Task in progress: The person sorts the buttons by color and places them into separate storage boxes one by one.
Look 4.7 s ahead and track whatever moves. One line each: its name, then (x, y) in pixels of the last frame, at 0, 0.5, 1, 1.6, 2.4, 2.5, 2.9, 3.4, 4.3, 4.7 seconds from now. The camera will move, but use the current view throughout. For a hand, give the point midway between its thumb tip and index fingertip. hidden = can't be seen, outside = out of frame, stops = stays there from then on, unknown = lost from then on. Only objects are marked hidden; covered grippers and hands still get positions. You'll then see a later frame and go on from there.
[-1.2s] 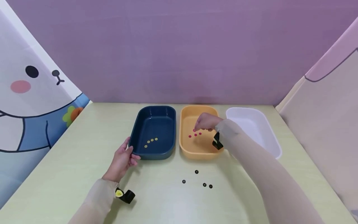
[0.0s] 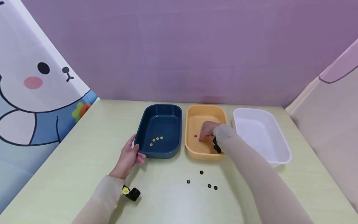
right hand: (200, 140) (201, 142) (215, 178) (216, 187) (215, 190) (215, 190) (213, 192) (214, 192) (215, 192) (218, 191)

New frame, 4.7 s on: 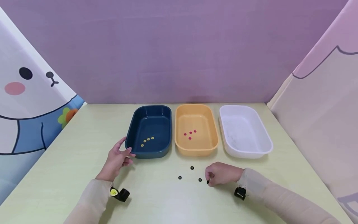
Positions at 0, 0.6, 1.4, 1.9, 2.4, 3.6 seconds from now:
black button: (208, 182) (221, 176) (240, 145) (240, 124) (233, 126) (232, 132)
right hand: (209, 184) (221, 177) (242, 147) (239, 127) (234, 130) (226, 125)

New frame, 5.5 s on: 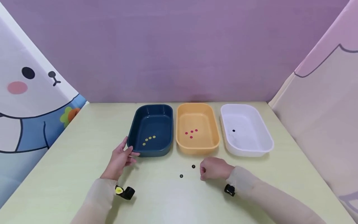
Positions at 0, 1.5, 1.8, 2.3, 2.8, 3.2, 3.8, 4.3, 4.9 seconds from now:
black button: (202, 179) (238, 117) (239, 118) (240, 124) (239, 128) (239, 129) stops
right hand: (202, 179) (236, 119) (239, 120) (240, 127) (242, 130) (243, 131) (229, 122) (200, 150) (194, 167)

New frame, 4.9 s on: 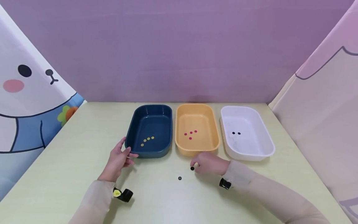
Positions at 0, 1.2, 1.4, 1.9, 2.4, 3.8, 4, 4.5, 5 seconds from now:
black button: (192, 169) (193, 170) (196, 171) (209, 170) (226, 158) (245, 127) (244, 130) stops
right hand: (193, 169) (194, 172) (196, 173) (213, 168) (227, 159) (248, 131) (249, 133) (248, 134) unknown

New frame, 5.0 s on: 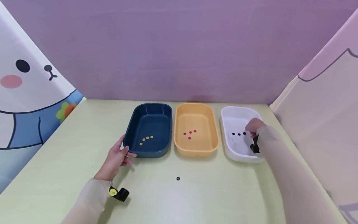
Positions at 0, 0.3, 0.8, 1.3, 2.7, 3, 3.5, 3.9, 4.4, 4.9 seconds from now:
black button: (178, 179) (178, 179) (178, 179) (178, 179) (179, 181) (187, 176) (211, 158) (232, 137) (250, 120) hidden

